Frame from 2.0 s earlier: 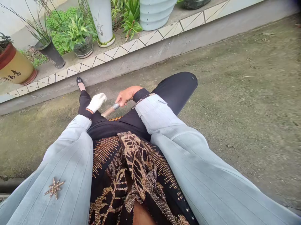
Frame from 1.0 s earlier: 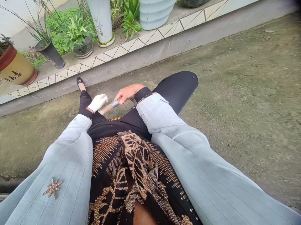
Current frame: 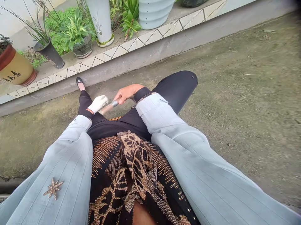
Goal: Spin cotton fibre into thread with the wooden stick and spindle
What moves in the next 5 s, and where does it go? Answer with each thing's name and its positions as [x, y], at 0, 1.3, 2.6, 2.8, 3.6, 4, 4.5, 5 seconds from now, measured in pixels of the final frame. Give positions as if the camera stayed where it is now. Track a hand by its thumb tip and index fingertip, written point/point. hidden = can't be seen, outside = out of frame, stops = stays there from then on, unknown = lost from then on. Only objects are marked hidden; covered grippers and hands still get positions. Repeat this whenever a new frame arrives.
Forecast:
forked wooden stick wound with thread: [116, 103] [112, 86] [119, 100] [117, 104] [118, 98] [113, 93] [118, 98] [112, 92]
right hand: [118, 106]/[115, 105] [112, 90]/[112, 91] [122, 102]/[120, 102] [120, 106]/[120, 105] [122, 101]/[121, 100] [112, 99]/[112, 98] [122, 100]/[119, 99] [113, 97]/[111, 96]

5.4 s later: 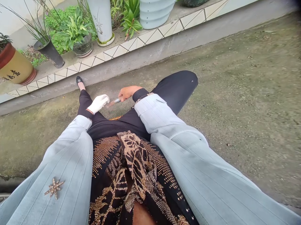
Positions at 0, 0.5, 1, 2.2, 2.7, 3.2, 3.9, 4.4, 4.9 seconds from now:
forked wooden stick wound with thread: [119, 100] [112, 88] [118, 104] [116, 103] [118, 97] [113, 91] [116, 104] [118, 88] [117, 104]
left hand: [109, 99]/[108, 103] [113, 99]/[110, 104] [109, 100]/[107, 104] [106, 95]/[105, 99] [115, 103]/[111, 108] [113, 98]/[110, 104] [110, 100]/[108, 103] [114, 103]/[112, 107] [107, 96]/[106, 100]
right hand: [122, 102]/[120, 101] [113, 94]/[110, 93] [121, 108]/[121, 106] [119, 107]/[117, 106] [122, 99]/[121, 99] [114, 95]/[112, 95] [119, 107]/[117, 106] [120, 91]/[120, 89] [120, 107]/[118, 107]

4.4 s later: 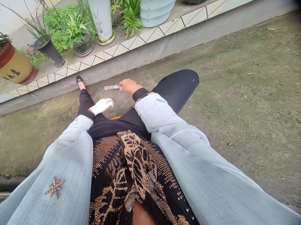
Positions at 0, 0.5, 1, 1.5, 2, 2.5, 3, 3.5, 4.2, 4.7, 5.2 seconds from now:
forked wooden stick wound with thread: [119, 88] [117, 103] [118, 92] [115, 102] [118, 94] [117, 105] [119, 100] [115, 101] [120, 104] [114, 81] [119, 101]
left hand: [114, 103]/[112, 107] [107, 95]/[106, 100] [112, 101]/[111, 105] [109, 97]/[106, 102] [114, 102]/[111, 106] [108, 98]/[107, 102] [113, 102]/[111, 106] [111, 99]/[108, 102] [112, 100]/[110, 104] [114, 99]/[111, 105] [109, 99]/[108, 103]
right hand: [120, 91]/[120, 89] [121, 107]/[118, 106] [120, 94]/[119, 93] [118, 106]/[114, 105] [121, 96]/[120, 95] [119, 107]/[118, 106] [123, 101]/[120, 101] [117, 105]/[113, 103] [123, 106]/[121, 104] [111, 86]/[110, 84] [123, 103]/[120, 102]

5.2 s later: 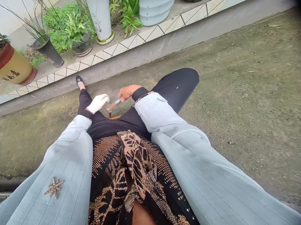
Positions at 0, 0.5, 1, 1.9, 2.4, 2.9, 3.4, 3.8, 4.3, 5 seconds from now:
forked wooden stick wound with thread: [119, 101] [117, 80] [118, 98] [119, 84] [114, 70] [110, 74] [116, 81] [114, 76] [114, 67] [116, 68]
slender reddish-brown spindle: [110, 114] [107, 115] [106, 112] [103, 108] [103, 101] [104, 102] [105, 103] [108, 99] [110, 96] [107, 94]
left hand: [108, 98]/[108, 102] [116, 102]/[113, 107] [108, 99]/[107, 102] [107, 90]/[104, 96] [110, 84]/[110, 91] [110, 93]/[110, 96] [111, 93]/[110, 98] [110, 91]/[109, 95] [106, 98]/[110, 91] [113, 81]/[111, 88]
right hand: [123, 102]/[120, 102] [116, 86]/[114, 84] [122, 100]/[119, 99] [122, 88]/[120, 87] [113, 76]/[113, 72] [110, 78]/[111, 77] [117, 84]/[118, 84] [113, 78]/[113, 83] [116, 66]/[110, 72] [111, 67]/[114, 71]

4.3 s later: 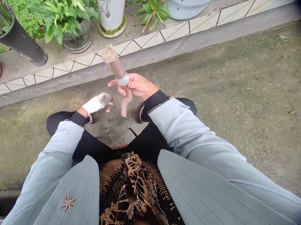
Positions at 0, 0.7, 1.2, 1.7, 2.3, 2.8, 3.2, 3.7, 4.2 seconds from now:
forked wooden stick wound with thread: [123, 82] [122, 74] [120, 108] [124, 80] [127, 70] [121, 101] [121, 106] [120, 99] [124, 77]
slender reddish-brown spindle: [110, 105] [108, 108] [109, 113] [113, 110] [112, 110] [106, 109] [111, 107] stops
left hand: [105, 107]/[109, 97] [116, 93]/[113, 98] [110, 98]/[108, 101] [115, 100]/[111, 105] [114, 96]/[110, 101] [108, 97]/[105, 100] [105, 89]/[101, 94] [107, 87]/[103, 94] [110, 103]/[108, 107]
right hand: [127, 84]/[115, 85] [115, 73]/[118, 78] [122, 111]/[123, 111] [123, 83]/[124, 84] [120, 75]/[125, 80] [123, 104]/[123, 104] [120, 112]/[126, 109] [120, 103]/[115, 100] [115, 81]/[116, 72]

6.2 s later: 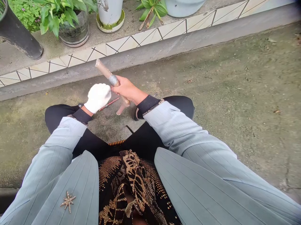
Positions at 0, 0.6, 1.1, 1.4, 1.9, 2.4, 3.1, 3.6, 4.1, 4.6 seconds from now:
forked wooden stick wound with thread: [116, 83] [116, 85] [116, 87] [116, 86] [119, 82] [116, 83] [116, 84] [118, 82] [122, 80] [119, 94]
left hand: [110, 94]/[106, 94] [112, 92]/[113, 98] [114, 95]/[114, 100] [115, 95]/[112, 97] [110, 90]/[110, 91] [112, 92]/[109, 92] [110, 92]/[110, 93] [109, 93]/[109, 91] [101, 89]/[103, 89] [105, 93]/[104, 95]
right hand: [107, 89]/[108, 82] [109, 91]/[106, 81] [113, 96]/[105, 84] [113, 95]/[107, 83] [111, 88]/[115, 82] [108, 90]/[113, 84] [110, 92]/[111, 83] [110, 88]/[114, 82] [114, 80]/[116, 79] [110, 90]/[115, 93]

